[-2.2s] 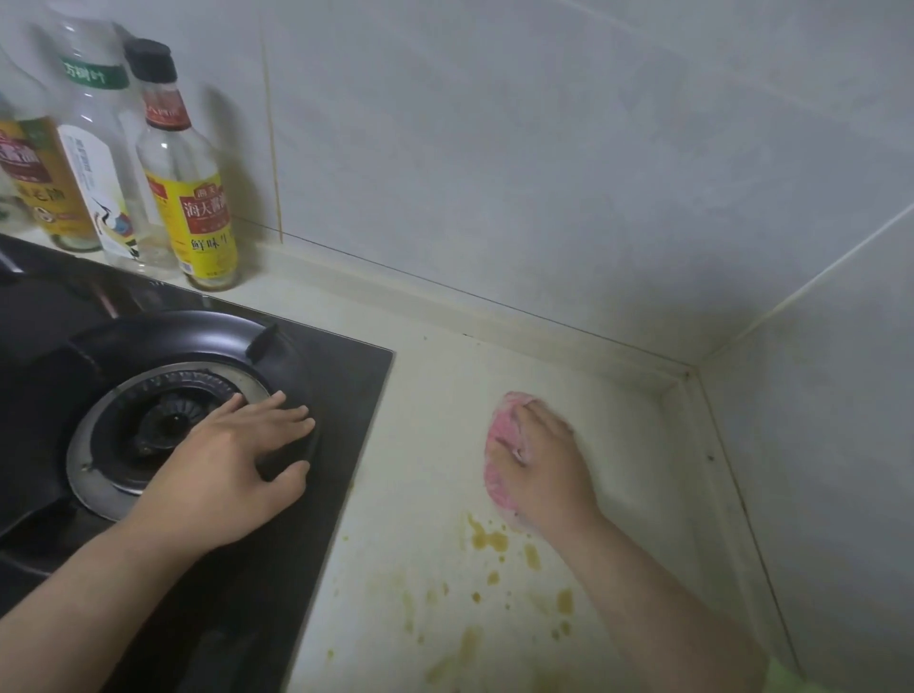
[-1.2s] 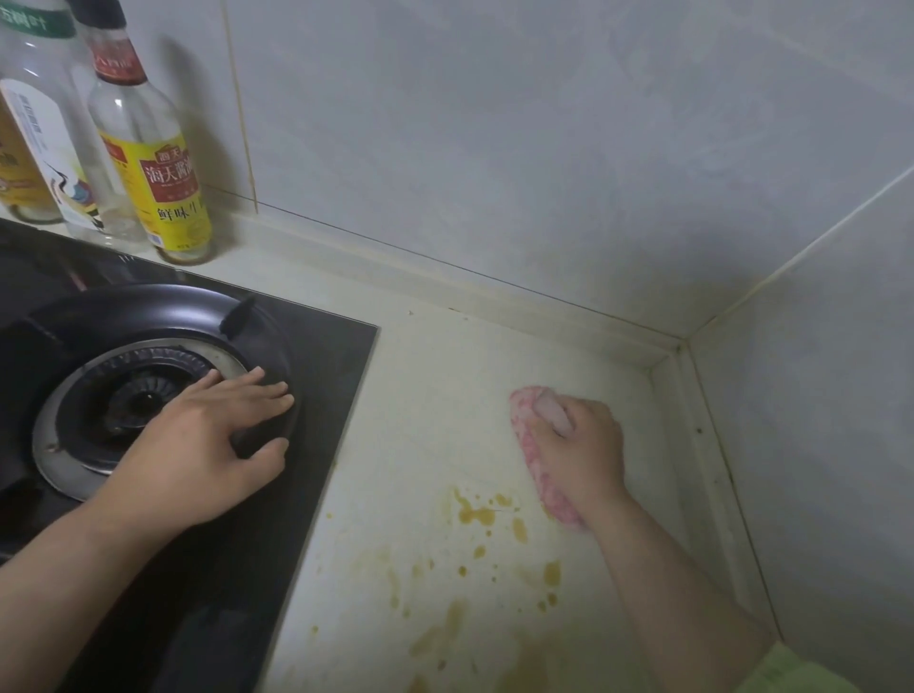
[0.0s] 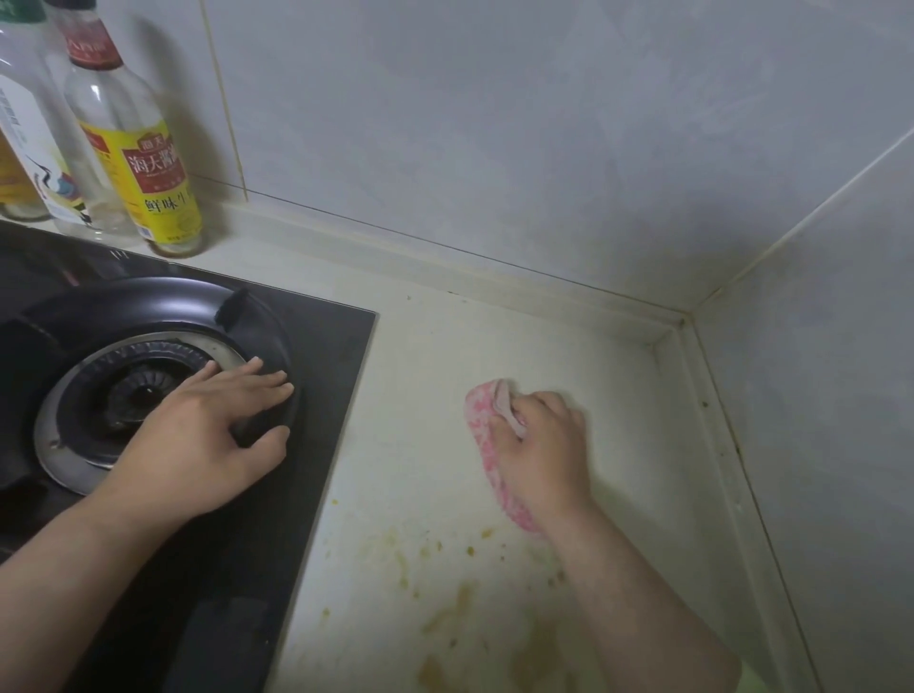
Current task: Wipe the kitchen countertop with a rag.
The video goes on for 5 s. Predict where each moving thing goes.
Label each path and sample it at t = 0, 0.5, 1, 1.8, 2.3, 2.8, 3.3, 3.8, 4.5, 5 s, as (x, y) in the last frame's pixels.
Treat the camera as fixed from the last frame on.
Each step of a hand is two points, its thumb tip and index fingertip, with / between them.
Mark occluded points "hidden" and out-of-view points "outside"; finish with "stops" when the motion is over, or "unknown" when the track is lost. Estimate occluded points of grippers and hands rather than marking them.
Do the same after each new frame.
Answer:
pink rag: (496, 450) (388, 468) (340, 502) (450, 539) (454, 544) (487, 544) (600, 585) (487, 637) (495, 608) (383, 618)
left hand: (284, 433)/(294, 382) (283, 433)/(289, 384) (278, 433)/(291, 385) (287, 627)/(301, 590) (256, 635)/(258, 573) (266, 618)/(264, 571) (255, 614)/(257, 568) (259, 611)/(259, 564) (261, 607)/(262, 557) (263, 605)/(264, 555)
right hand: (492, 421)/(499, 416) (390, 441)/(399, 431) (347, 501)/(356, 488) (437, 513)/(448, 495) (445, 524)/(450, 494) (483, 521)/(492, 508) (594, 555)/(610, 568) (485, 614)/(487, 594) (492, 579)/(497, 564) (390, 579)/(365, 546)

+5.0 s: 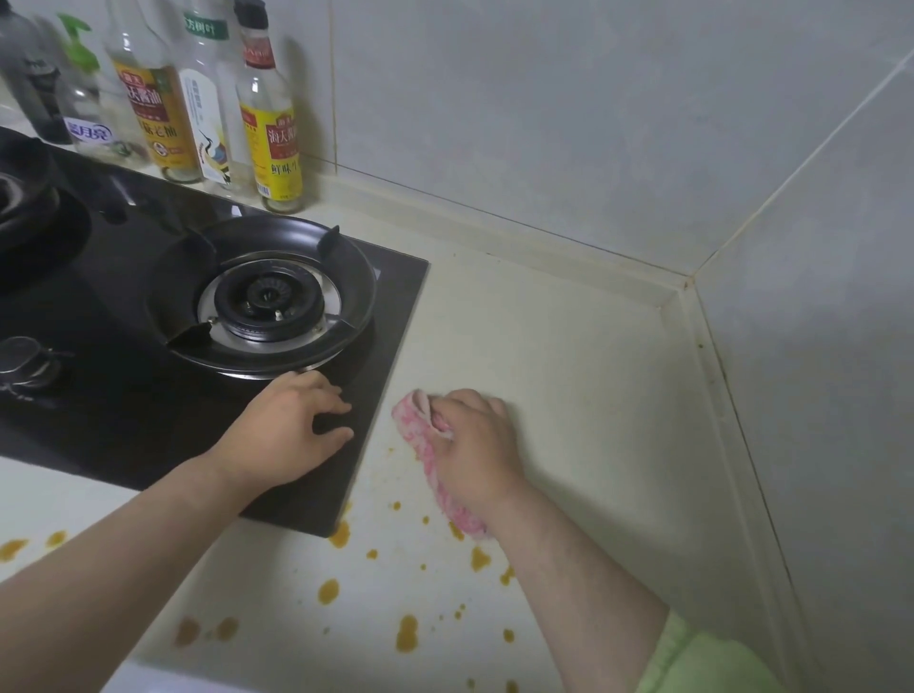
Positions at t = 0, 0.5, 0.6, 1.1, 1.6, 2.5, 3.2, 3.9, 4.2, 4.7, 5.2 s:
pink rag: (431, 457) (397, 501) (390, 525) (400, 495) (369, 589) (370, 640) (636, 659) (363, 638) (428, 655) (266, 667) (279, 646)
left hand: (349, 432)/(349, 403) (350, 433)/(348, 405) (350, 433)/(348, 406) (345, 434)/(348, 404) (290, 490)/(306, 450) (225, 669)/outside (231, 662)/outside (228, 668)/outside (214, 673)/outside outside outside
right hand: (438, 429)/(420, 407) (406, 480)/(373, 451) (402, 506)/(370, 477) (419, 472)/(379, 442) (377, 568)/(347, 536) (371, 606)/(382, 574) (651, 622)/(644, 617) (371, 608)/(385, 586) (436, 612)/(437, 586) (270, 615)/(288, 585) (296, 592)/(297, 584)

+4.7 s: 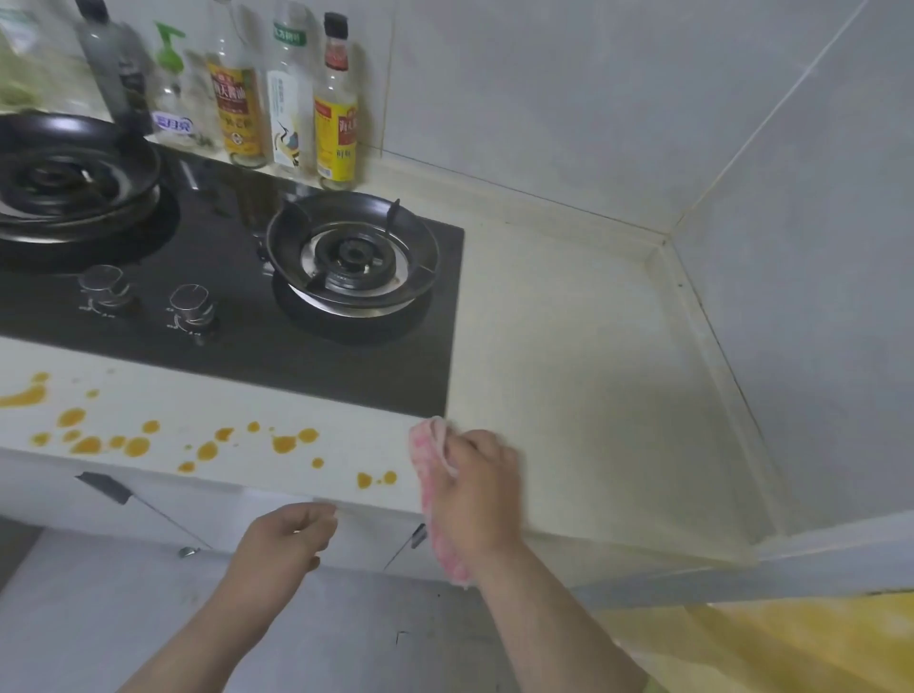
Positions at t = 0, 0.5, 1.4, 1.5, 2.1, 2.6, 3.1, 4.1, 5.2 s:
pink rag: (434, 486) (434, 479) (361, 447) (358, 447) (294, 425) (281, 437) (238, 435) (137, 422) outside
left hand: (332, 519)/(342, 523) (260, 519)/(270, 536) (230, 357)/(241, 384) (220, 340)/(228, 364) (94, 286)/(107, 281) (92, 291)/(108, 268) (31, 300)/(46, 284) (22, 309)/(38, 291) outside/(23, 279)
right hand: (440, 446)/(431, 443) (443, 442)/(436, 443) (348, 440)/(356, 420) (344, 453)/(354, 426) (291, 399)/(309, 393) (288, 411)/(305, 400) (254, 404)/(276, 385) (142, 385)/(164, 366) (6, 357)/(41, 337)

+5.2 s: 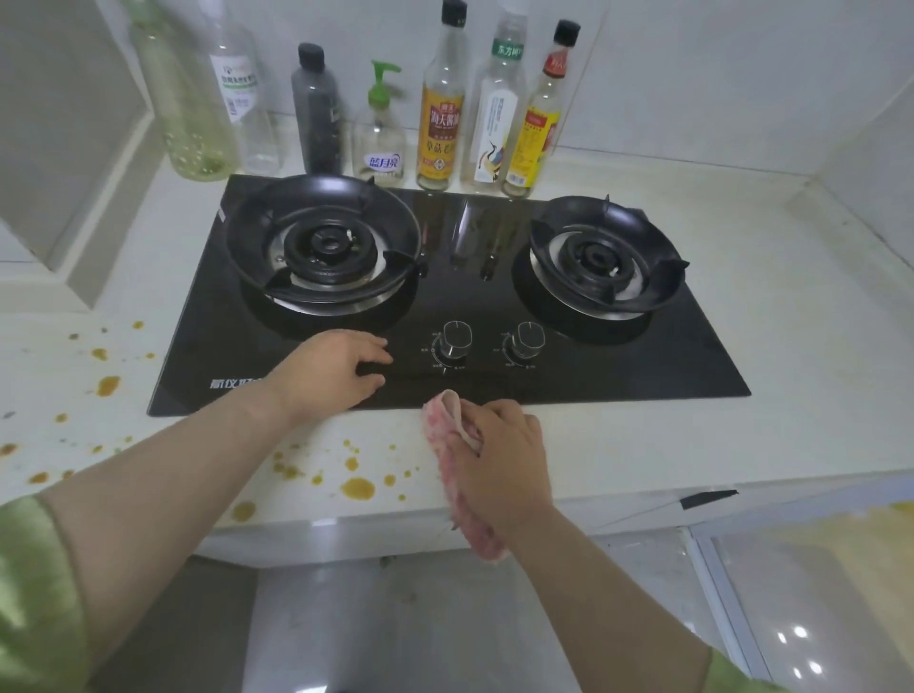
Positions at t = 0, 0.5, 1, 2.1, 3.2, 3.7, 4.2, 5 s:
pink rag: (453, 460) (461, 464) (473, 459) (471, 425) (359, 427) (304, 428) (292, 431) (264, 426)
left hand: (381, 374)/(390, 351) (322, 350)/(335, 344) (314, 354)/(338, 341) (505, 446)/(469, 414) (391, 458)/(374, 431) (332, 455)/(317, 440) (319, 455)/(307, 447) (293, 444)/(284, 435)
right hand: (455, 426)/(453, 401) (460, 429)/(455, 404) (474, 432)/(472, 415) (566, 402)/(546, 384) (427, 408)/(415, 385) (425, 405)/(415, 386) (425, 406)/(416, 386) (331, 377)/(308, 378)

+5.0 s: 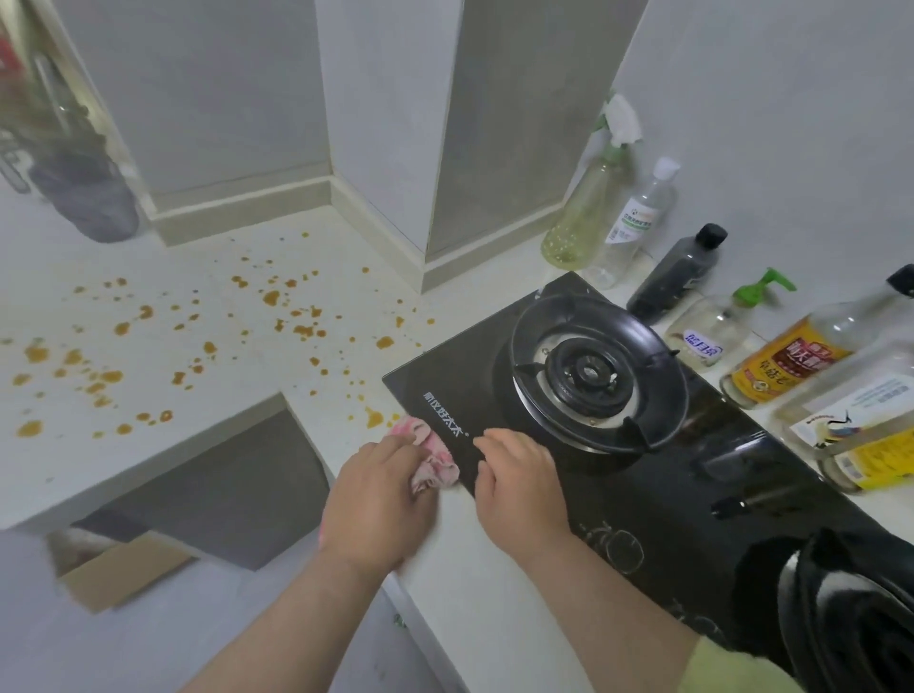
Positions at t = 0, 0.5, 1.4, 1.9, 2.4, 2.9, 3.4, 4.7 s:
pink rag: (421, 456) (396, 423) (385, 413) (364, 375) (355, 380) (355, 362) (360, 351) (403, 318)
left hand: (423, 488)/(425, 474) (398, 450)/(400, 434) (389, 440)/(391, 431) (366, 397)/(367, 386) (359, 410)/(360, 397) (353, 395)/(361, 376) (355, 376)/(365, 362) (420, 308)/(415, 322)
right hand: (492, 469)/(478, 451) (480, 471)/(475, 454) (474, 472)/(473, 455) (440, 399)/(432, 387) (437, 402)/(430, 384) (440, 386)/(445, 369) (441, 376)/(448, 360) (446, 373)/(448, 358)

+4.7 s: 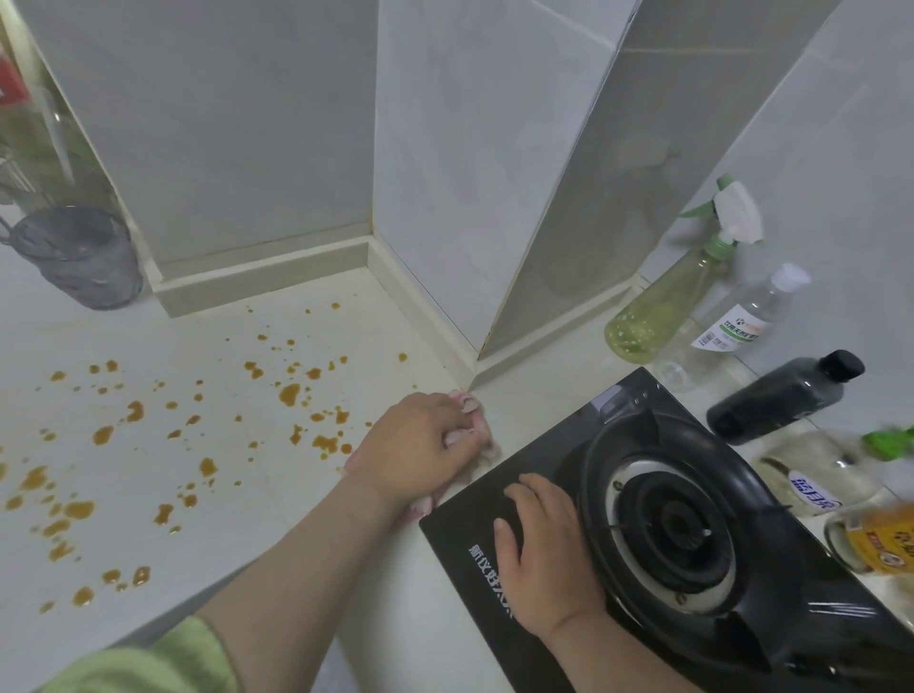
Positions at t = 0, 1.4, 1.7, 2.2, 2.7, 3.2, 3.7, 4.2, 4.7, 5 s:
pink rag: (450, 443) (430, 422) (433, 429) (429, 436) (390, 437) (380, 385) (366, 433) (362, 409) (353, 359) (350, 376)
left hand: (474, 434)/(464, 448) (465, 436)/(470, 434) (492, 427)/(476, 430) (476, 437)/(483, 417) (437, 423)/(427, 412) (423, 372)/(409, 370) (411, 420)/(402, 406) (405, 395)/(395, 381) (392, 343)/(380, 335) (388, 361)/(376, 360)
right hand: (499, 520)/(500, 492) (500, 519)/(503, 493) (501, 519)/(500, 495) (497, 516)/(498, 486) (497, 517)/(500, 489) (499, 519)/(497, 493) (491, 510)/(499, 472) (456, 446)/(462, 419) (449, 451)/(463, 428) (442, 450)/(461, 426)

